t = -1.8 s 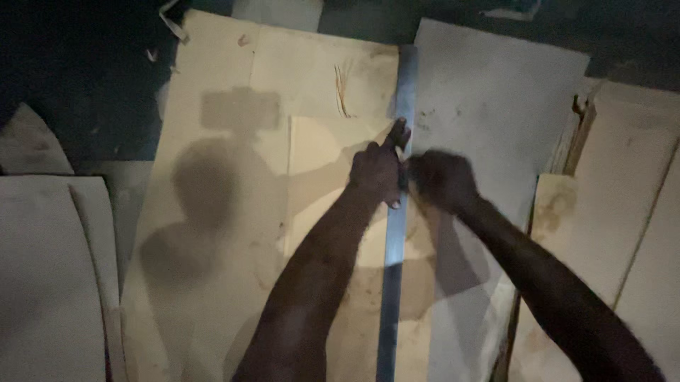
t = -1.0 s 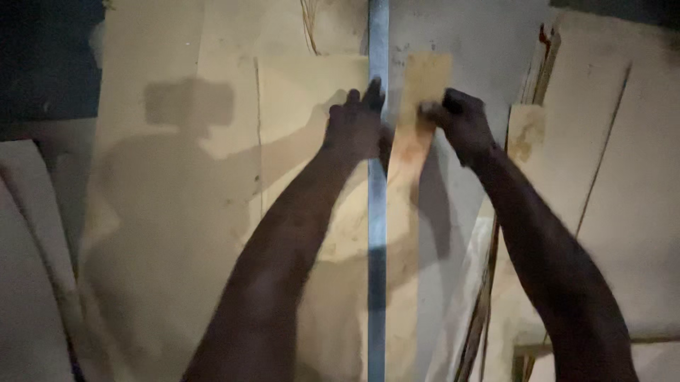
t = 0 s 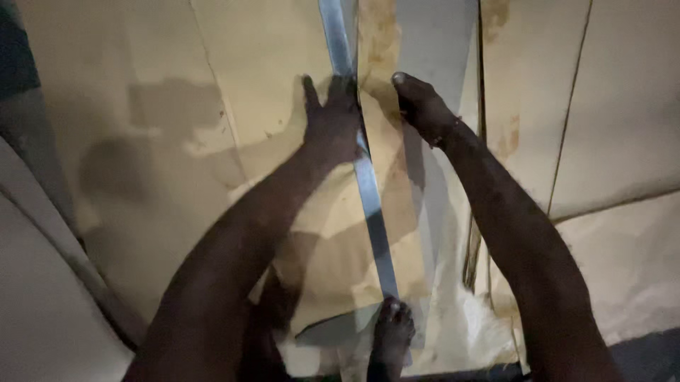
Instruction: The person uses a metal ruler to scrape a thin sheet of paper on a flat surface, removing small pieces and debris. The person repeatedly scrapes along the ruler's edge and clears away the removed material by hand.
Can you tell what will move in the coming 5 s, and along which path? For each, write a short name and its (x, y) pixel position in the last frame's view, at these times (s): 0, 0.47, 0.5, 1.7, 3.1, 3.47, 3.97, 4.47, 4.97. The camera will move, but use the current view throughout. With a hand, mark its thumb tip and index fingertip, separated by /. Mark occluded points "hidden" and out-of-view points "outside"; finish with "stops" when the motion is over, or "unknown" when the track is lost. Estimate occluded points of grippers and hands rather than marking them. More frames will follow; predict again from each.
long steel ruler: (355, 122) (354, 134) (354, 134) (367, 164) (366, 161) (375, 158) stops
stained tan paper strips: (382, 106) (384, 135) (383, 136) (408, 197) (386, 295) (408, 324) (518, 166) (509, 158) (514, 204)
left hand: (357, 151)/(357, 85) (364, 168)/(356, 93) (364, 169)/(356, 93) (367, 192)/(356, 121) (379, 189)/(359, 137) (357, 266)/(363, 267) (518, 3)/outside unknown
right hand: (389, 87)/(387, 91) (386, 170)/(394, 145) (387, 171)/(397, 146) (393, 232)/(403, 226) (397, 365)/(398, 344) outside/(425, 368) (488, 282)/(511, 260) (487, 266)/(510, 245) (413, 325)/(431, 301)

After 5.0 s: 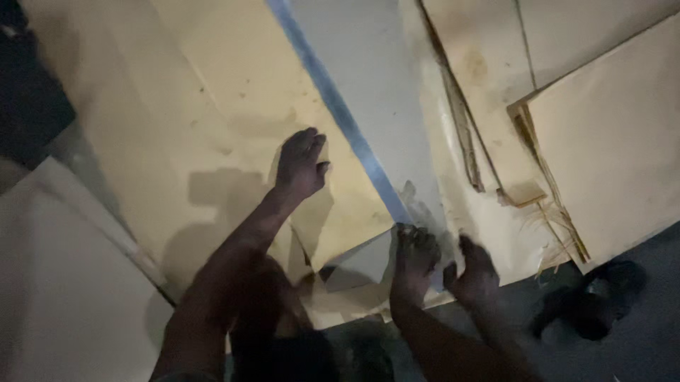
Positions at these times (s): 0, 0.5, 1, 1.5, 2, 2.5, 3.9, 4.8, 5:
long steel ruler: (335, 106) (343, 120) (314, 125) (330, 132) (331, 134) (329, 130) (381, 119) stops
tan layered paper sheet: (271, 111) (271, 111) (271, 111) (271, 111) (271, 111) (274, 112) (357, 98) stops
left hand: (326, 166)/(322, 137) (325, 156)/(322, 128) (332, 138)/(302, 98) (329, 145)/(310, 106) (329, 143)/(307, 107) (331, 144)/(305, 107) (390, 92)/(362, 46) (392, 92)/(370, 42) (392, 95)/(369, 45)
right hand: (449, 264)/(461, 235) (425, 282)/(427, 269) (431, 309)/(445, 289) (368, 209)/(402, 186) (348, 161)/(371, 131) (359, 142)/(370, 140) (426, 264)/(434, 254) (434, 275)/(440, 261) (434, 280)/(441, 265)

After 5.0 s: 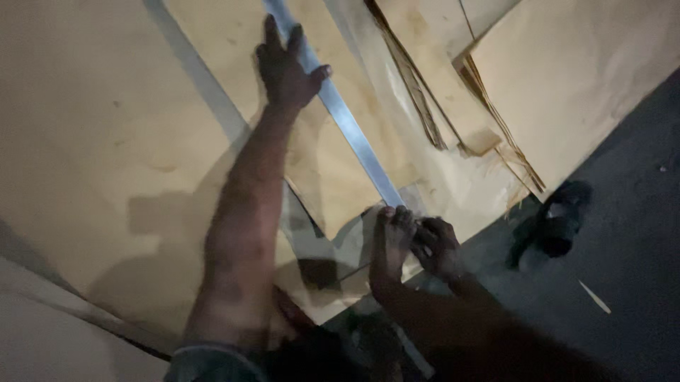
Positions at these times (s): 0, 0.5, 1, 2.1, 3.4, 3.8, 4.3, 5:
long steel ruler: (327, 93) (323, 104) (324, 104) (301, 66) (272, 18) (275, 21) (277, 18) (295, 38)
tan paper strips: hidden hidden hidden (320, 44) (305, 8) outside outside (324, 94)
left hand: (332, 69)/(297, 18) (325, 79)/(292, 33) (327, 83)/(293, 39) (300, 50)/(266, 11) outside outside outside (272, 30)/outside
right hand: (414, 244)/(417, 228) (410, 254)/(419, 231) (420, 223)/(426, 207) (311, 52)/(324, 22) outside outside outside (331, 131)/(331, 116)

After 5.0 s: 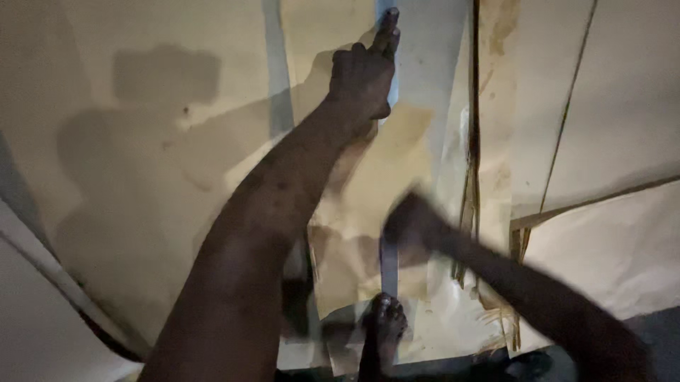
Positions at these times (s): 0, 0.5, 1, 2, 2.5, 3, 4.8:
long steel ruler: (389, 111) (391, 137) (388, 138) (389, 156) (384, 151) hidden (378, 128)
tan paper strips: (388, 180) (426, 134) (432, 154) (395, 274) (447, 229) (400, 290) (513, 166)
left hand: (372, 93)/(391, 27) (386, 157)/(392, 88) (391, 163)/(393, 90) (384, 160)/(388, 88) (373, 129)/(388, 94) unknown
right hand: (375, 218)/(383, 203) (418, 81)/(422, 60) (419, 169)/(425, 146) (378, 327)/(374, 315) (409, 236)/(411, 203) (371, 365)/(368, 355) (489, 258)/(519, 248)

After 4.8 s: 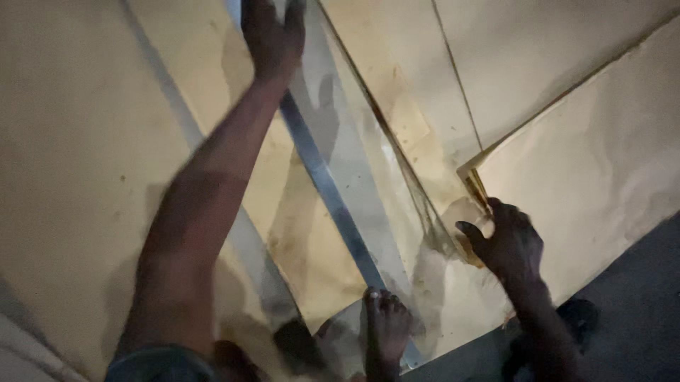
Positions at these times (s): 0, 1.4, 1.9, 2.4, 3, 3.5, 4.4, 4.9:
long steel ruler: (303, 143) (311, 175) (309, 189) (311, 191) (307, 188) (307, 192) (304, 187) (297, 163)
tan paper strips: (409, 122) (443, 109) stops
left hand: (301, 7)/outside (304, 145)/(280, 101) (307, 146)/(274, 110) (308, 146)/(279, 110) (306, 149)/(274, 111) (304, 154)/(276, 119) (304, 157)/(275, 121) (281, 142)/(261, 98)
right hand: (463, 223)/(487, 202) (376, 348)/(388, 330) (375, 364)/(389, 336) (377, 363)/(386, 338) (381, 359)/(387, 337) (386, 360)/(389, 340) (390, 355)/(399, 331) (322, 223)/(355, 192)

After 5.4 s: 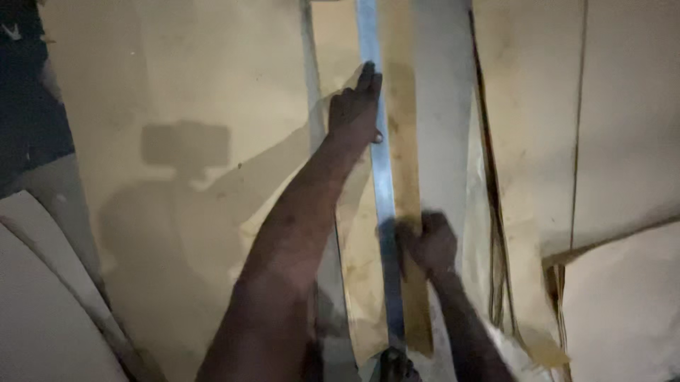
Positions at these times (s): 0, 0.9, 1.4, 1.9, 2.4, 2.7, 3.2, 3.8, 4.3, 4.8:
long steel ruler: (382, 175) (381, 154) (383, 156) (382, 151) (385, 155) (384, 148) (387, 166) (389, 180) (387, 185) (384, 199)
tan paper strips: (407, 175) (408, 149) (410, 150) (409, 147) (407, 150) (409, 129) (411, 154) (419, 176) (413, 191) (427, 220)
left hand: (375, 137)/(377, 74) (372, 79)/(361, 15) (377, 119)/(365, 28) (375, 119)/(370, 82) (375, 106)/(365, 31) (376, 118)/(371, 37) (381, 146)/(377, 86) (387, 188)/(389, 135) (388, 193)/(387, 136) (389, 204)/(389, 157)
right hand: (399, 217)/(415, 212) (381, 24)/(399, 25) (399, 36)/(402, 23) (394, 62)/(417, 15) (394, 136)/(402, 132) (409, 93)/(408, 87) (404, 135)/(417, 126) (423, 120)/(419, 121) (404, 201)/(413, 195) (433, 214)/(431, 212)

